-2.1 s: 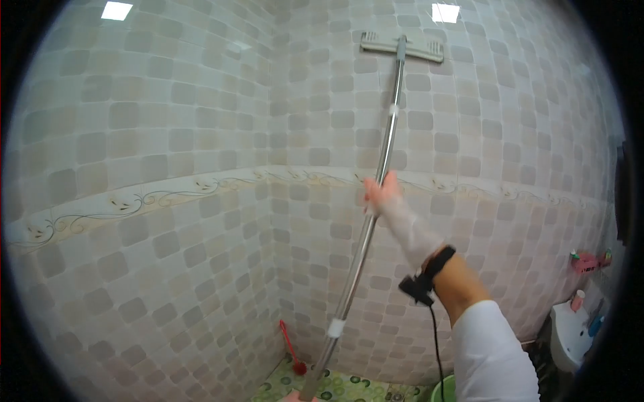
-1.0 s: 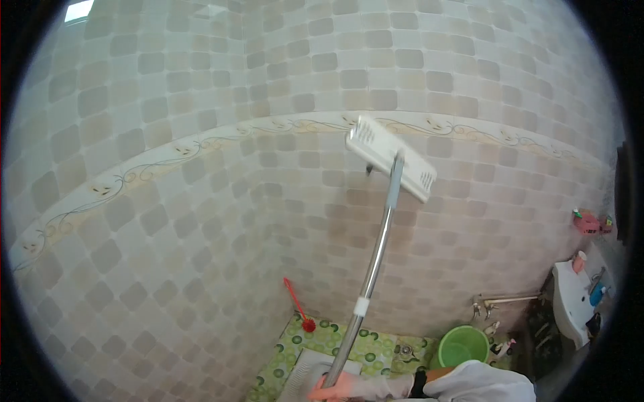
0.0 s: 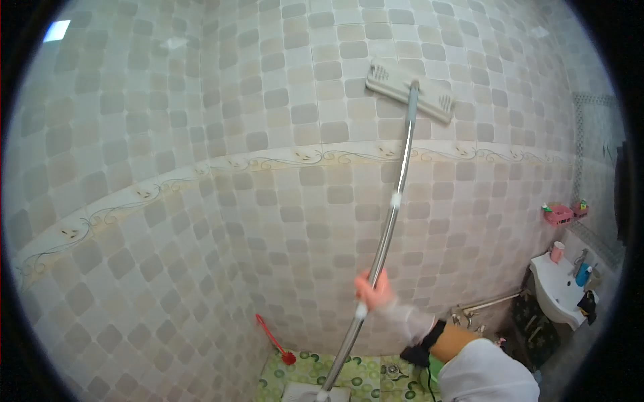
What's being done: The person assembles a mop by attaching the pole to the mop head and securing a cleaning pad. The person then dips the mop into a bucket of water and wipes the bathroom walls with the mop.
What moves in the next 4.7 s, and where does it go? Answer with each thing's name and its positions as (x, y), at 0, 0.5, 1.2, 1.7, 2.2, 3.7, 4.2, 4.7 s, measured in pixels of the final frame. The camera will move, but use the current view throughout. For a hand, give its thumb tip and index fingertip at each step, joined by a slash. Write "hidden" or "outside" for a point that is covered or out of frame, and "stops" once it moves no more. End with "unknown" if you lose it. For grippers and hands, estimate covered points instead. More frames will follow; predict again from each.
flat mop with long metal pole: hidden hidden (311, 49) (290, 25) (272, 44) hidden hidden (135, 46)

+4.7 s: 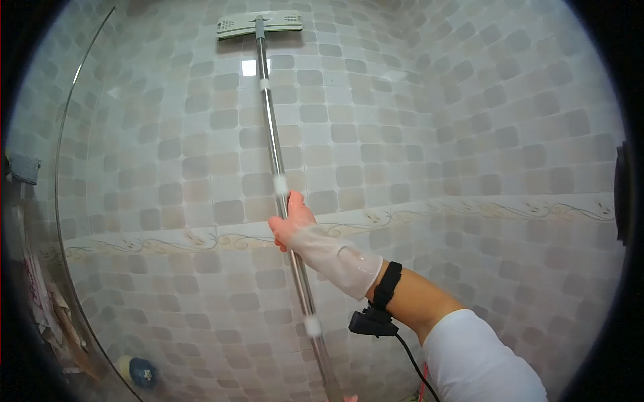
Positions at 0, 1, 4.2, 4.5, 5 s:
flat mop with long metal pole: (278, 169) (417, 104) (329, 319) (355, 325) outside
left hand: (348, 386)/(351, 399) (440, 188)/(438, 215) outside outside unknown
right hand: (270, 219)/(282, 201) (408, 141)/(402, 115) (318, 306)/(324, 307) (347, 294)/(354, 296) outside

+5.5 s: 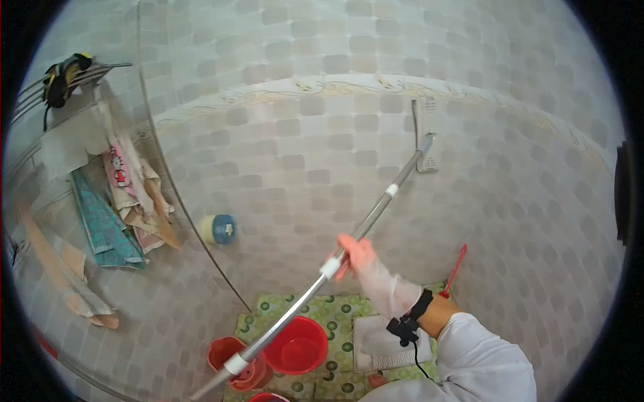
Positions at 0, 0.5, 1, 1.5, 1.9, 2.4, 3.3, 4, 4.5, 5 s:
flat mop with long metal pole: (379, 237) (351, 164) outside outside (264, 79) (297, 134) (361, 244) (376, 326) (378, 337) (401, 328)

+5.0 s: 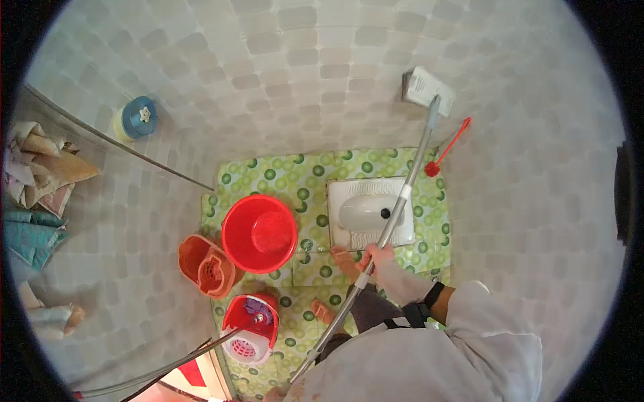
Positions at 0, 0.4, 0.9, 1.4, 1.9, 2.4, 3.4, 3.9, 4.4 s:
flat mop with long metal pole: (390, 226) (438, 183) (410, 195) (368, 198) (380, 216) (478, 223) (516, 280) (482, 293) (442, 304)
left hand: (294, 384)/(285, 384) (303, 335)/(294, 333) (285, 366)/(279, 367) (267, 337)/(261, 342) (253, 367)/(252, 369) (271, 338)/(268, 339) (207, 270)/(201, 270) unknown
right hand: (370, 242)/(371, 245) (446, 155)/(448, 158) (389, 199)/(396, 200) (367, 197)/(367, 199) (365, 220)/(365, 224) (457, 240)/(464, 239) (473, 302)/(474, 305) unknown

